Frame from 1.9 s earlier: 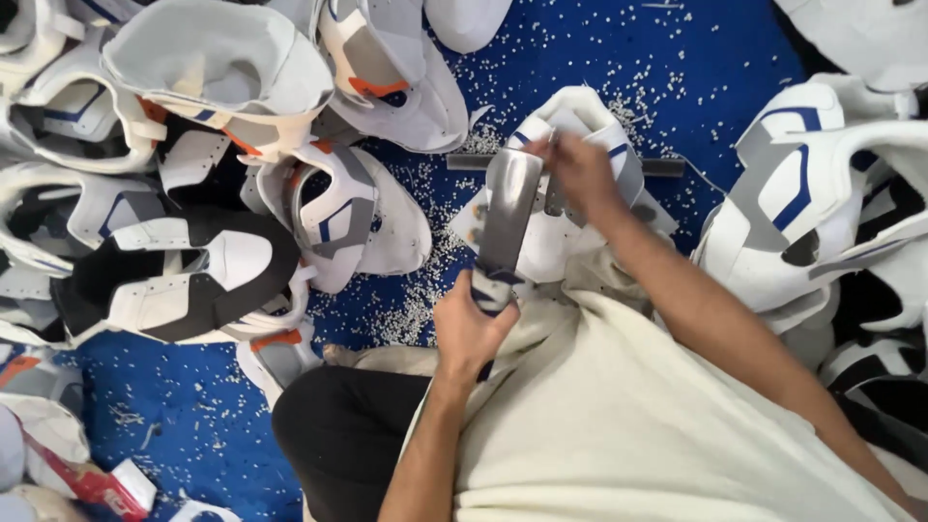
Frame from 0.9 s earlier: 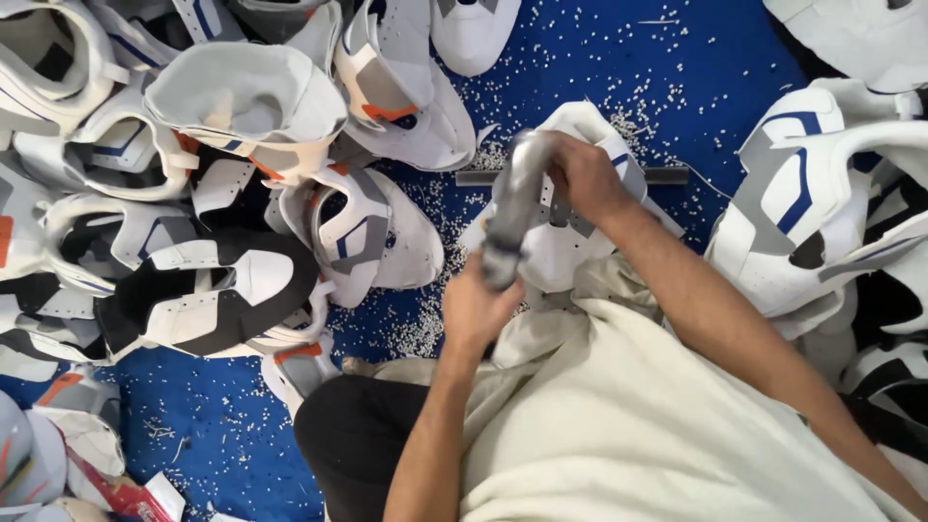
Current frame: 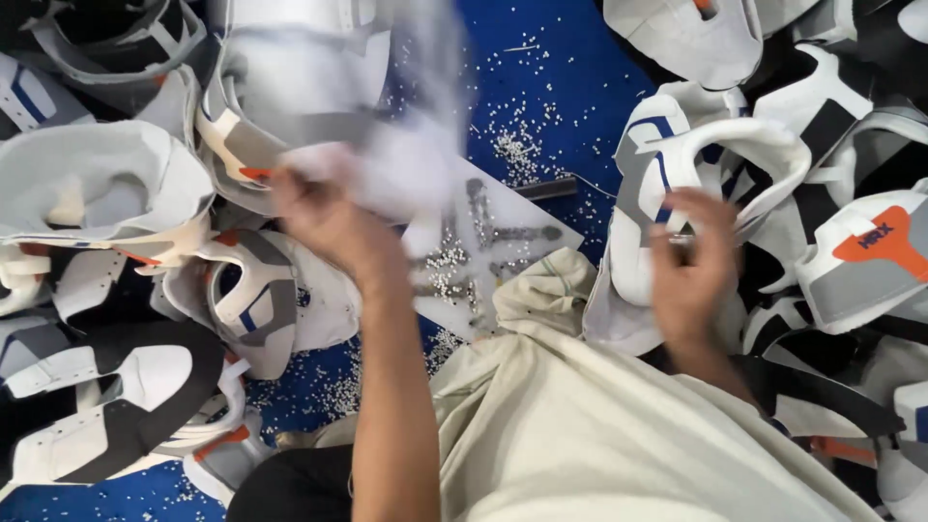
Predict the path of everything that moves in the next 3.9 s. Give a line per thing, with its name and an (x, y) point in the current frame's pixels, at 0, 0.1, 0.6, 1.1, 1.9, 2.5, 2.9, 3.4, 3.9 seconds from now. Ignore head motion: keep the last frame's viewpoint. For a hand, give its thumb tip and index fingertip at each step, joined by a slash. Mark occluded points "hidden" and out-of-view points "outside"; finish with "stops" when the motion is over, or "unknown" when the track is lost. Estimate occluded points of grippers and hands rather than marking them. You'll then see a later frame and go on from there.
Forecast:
small metal hole punch: (682, 239) (720, 221) (549, 185) hidden hidden (593, 223) (591, 199) (606, 207) (553, 226)
white shoe upper with gray and blue stripes: (406, 130) (59, 25) (59, 25) hidden hidden hidden hidden hidden hidden
white shoe upper with gray and blue stripes: (689, 196) (692, 196) (522, 240) (465, 249) (475, 207) (487, 232) (484, 247) (469, 252) (456, 218)
left hand: (338, 157)/(322, 158) (285, 214)/(274, 217) (484, 343)/(523, 335) (409, 270)/(398, 245) (482, 298)/(478, 270) (445, 274)/(405, 245) (451, 281)/(405, 235) (447, 285)/(420, 246) (434, 406)/(393, 359)
right hand: (654, 226)/(664, 200) (683, 213)/(708, 195) (527, 198)/(531, 194) (497, 251)/(486, 209) (531, 259)/(497, 234) (586, 226)/(578, 203) (578, 203)/(591, 183) (588, 208)/(592, 201) (540, 223)/(537, 218)

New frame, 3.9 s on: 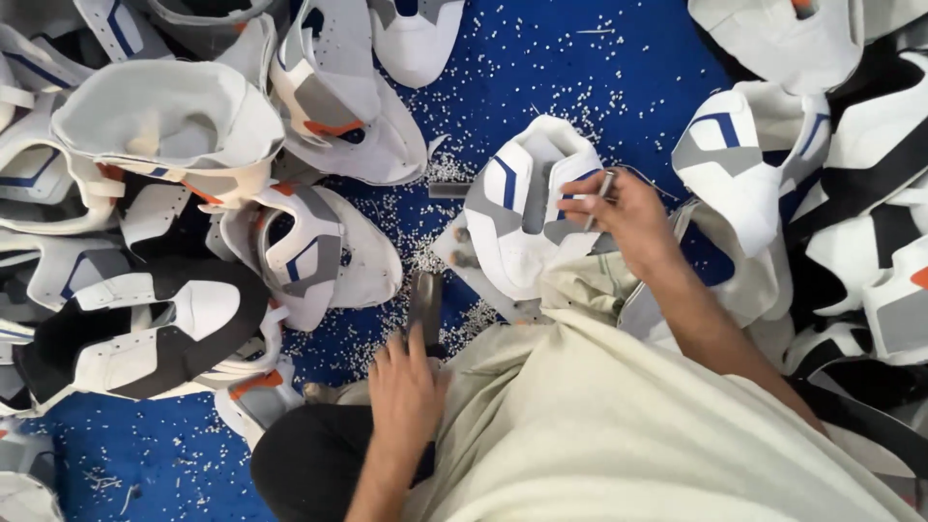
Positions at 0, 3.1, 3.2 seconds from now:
flat metal striking bar with wrapped handle: (420, 345) (468, 311) (470, 309)
left hand: (449, 374)/(412, 322) (495, 339)/(485, 330) (495, 338)/(485, 328)

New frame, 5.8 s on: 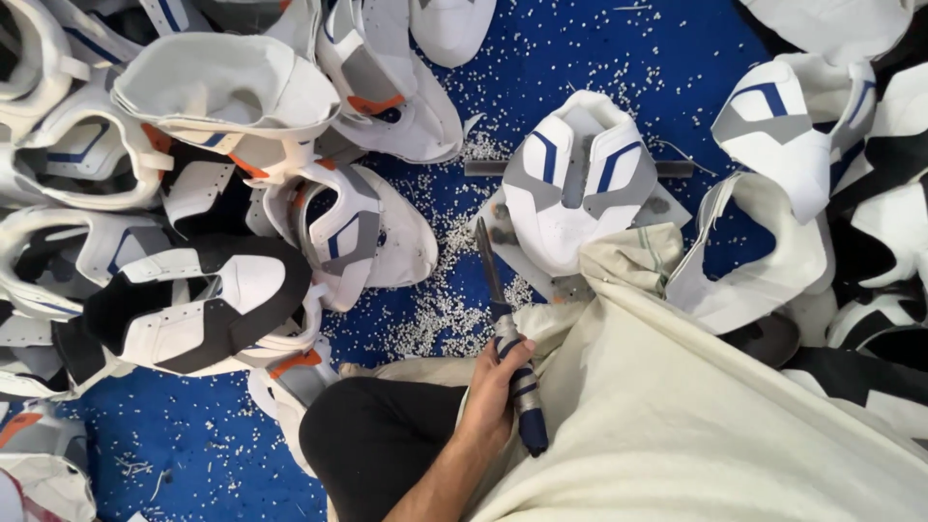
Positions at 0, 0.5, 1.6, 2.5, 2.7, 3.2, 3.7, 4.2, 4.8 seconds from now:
flat metal striking bar with wrapped handle: (503, 322) (495, 327) (484, 316) (512, 288) (459, 419) (521, 288) (523, 279) (533, 271) (527, 276)
small metal hole punch: hidden hidden (581, 181) (594, 159) (593, 161) (589, 152) (601, 141) (616, 125) (621, 127)
left hand: (528, 350)/(522, 346) (520, 351)/(509, 337) (512, 343)/(484, 324) (544, 321)/(511, 304) (565, 365)/(521, 337) (567, 314)/(528, 286) (561, 314)/(523, 293) (554, 315)/(525, 299) (542, 312)/(518, 293)

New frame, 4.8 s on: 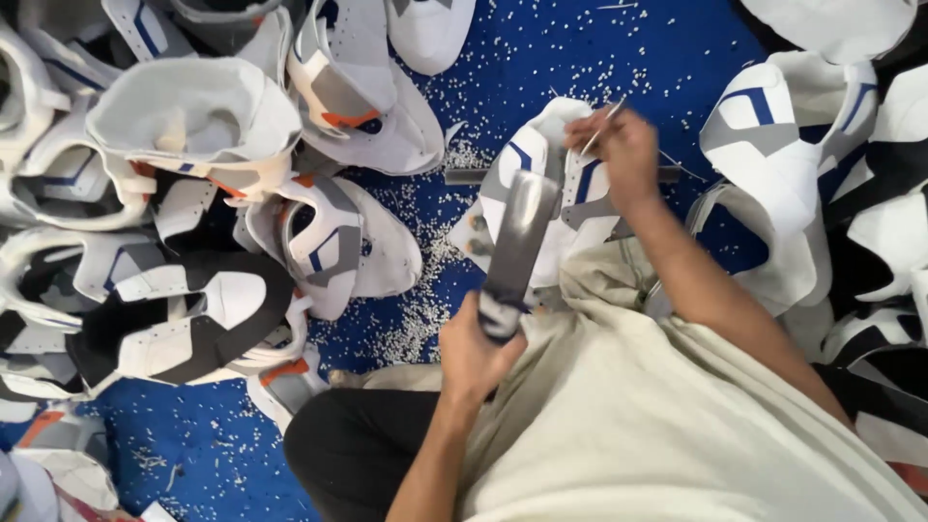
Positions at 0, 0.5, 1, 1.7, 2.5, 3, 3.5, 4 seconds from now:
flat metal striking bar with wrapped handle: (505, 287) (422, 355) (474, 303) (484, 287) (494, 267) (484, 261) (453, 317) (435, 336)
small metal hole punch: (602, 128) (522, 177) (532, 177) (539, 142) hidden hidden (529, 141) (626, 220)
left hand: (521, 323)/(496, 304) (482, 376)/(441, 358) (500, 335)/(472, 316) (506, 318)/(475, 306) (512, 305)/(480, 286) (504, 294)/(472, 274) (498, 290)/(464, 269) (447, 363)/(409, 323)
right hand: (590, 126)/(581, 136) (516, 183)/(508, 182) (520, 188)/(516, 185) (527, 146)/(522, 151) (534, 177)/(519, 173) (524, 161)/(515, 156) (517, 139)/(521, 142) (628, 219)/(618, 214)

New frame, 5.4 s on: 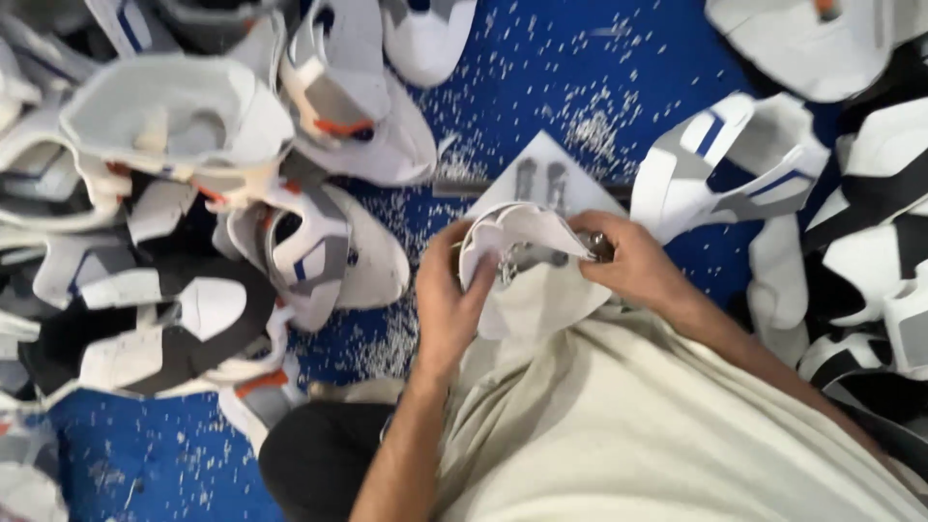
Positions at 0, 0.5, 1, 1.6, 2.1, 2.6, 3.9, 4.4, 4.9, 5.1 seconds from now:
flat metal striking bar with wrapped handle: hidden (424, 367) (424, 367) (424, 367) (424, 367) (424, 367) (418, 334) (492, 306) (437, 430) (500, 297)
small metal hole punch: (594, 244) hidden hidden (605, 280) (618, 275) hidden (546, 208) (573, 191) (548, 205) (559, 204)
white shoe upper with gray and blue stripes: (529, 264) (545, 184) (543, 188) (544, 195) (540, 198) (544, 199) (537, 204) stops
left hand: (487, 258)/(462, 226) (491, 221)/(523, 188) (530, 273)/(537, 245) (541, 289)/(539, 253) (539, 294)/(537, 255) (544, 298)/(544, 259) (451, 390)/(401, 323) (512, 350)/(485, 329) (506, 366)/(478, 344) (516, 339)/(488, 320)
right hand: (583, 262)/(571, 228) (590, 188)/(570, 153) (585, 279)/(552, 250) (587, 279)/(581, 267) (601, 276)/(596, 259) (581, 280)/(553, 252) (542, 217)/(535, 215) (566, 185)/(560, 194) (540, 210)/(536, 213) (552, 207)/(549, 211)

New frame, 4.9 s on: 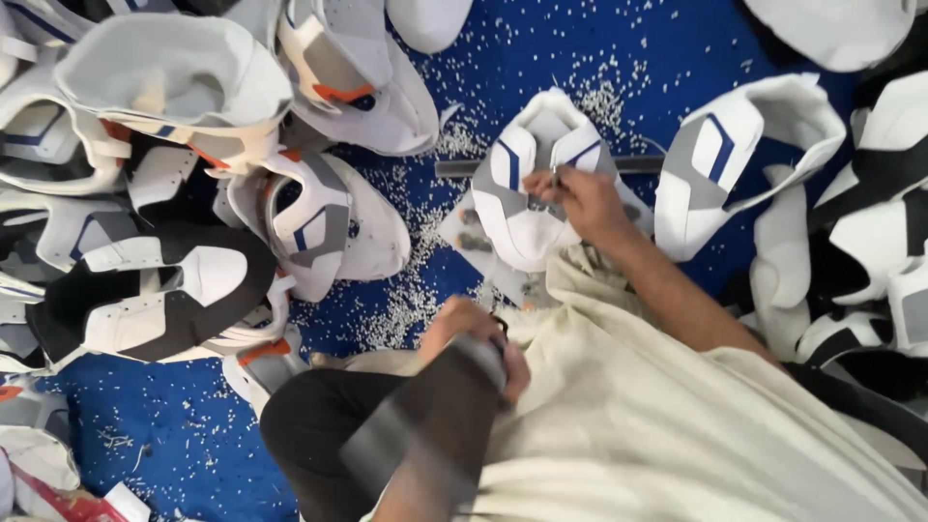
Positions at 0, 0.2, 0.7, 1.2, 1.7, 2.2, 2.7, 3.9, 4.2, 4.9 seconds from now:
flat metal striking bar with wrapped handle: (442, 413) (504, 275) (509, 268) (505, 263) (501, 253) (436, 433) (460, 290) (409, 439) (476, 277) (451, 330)
small metal hole punch: (554, 180) (565, 180) (569, 165) (572, 149) (570, 140) (574, 123) (552, 140) (526, 166) (538, 149) (521, 147)
left hand: (510, 346)/(481, 323) (519, 319)/(490, 299) (524, 309)/(495, 293) (524, 306)/(490, 288) (525, 301)/(491, 276) (522, 354)/(474, 328) (498, 329)/(466, 316) (494, 353)/(454, 340) (506, 315)/(473, 299) (496, 296)/(463, 282)
right hand: (545, 186)/(541, 189) (558, 182)/(555, 187) (574, 184)/(561, 176) (570, 144)/(558, 147) (568, 152)/(547, 135) (562, 123)/(558, 130) (555, 133)/(548, 133) (516, 175)/(512, 179) (530, 150)/(524, 155) (517, 144)/(511, 150)

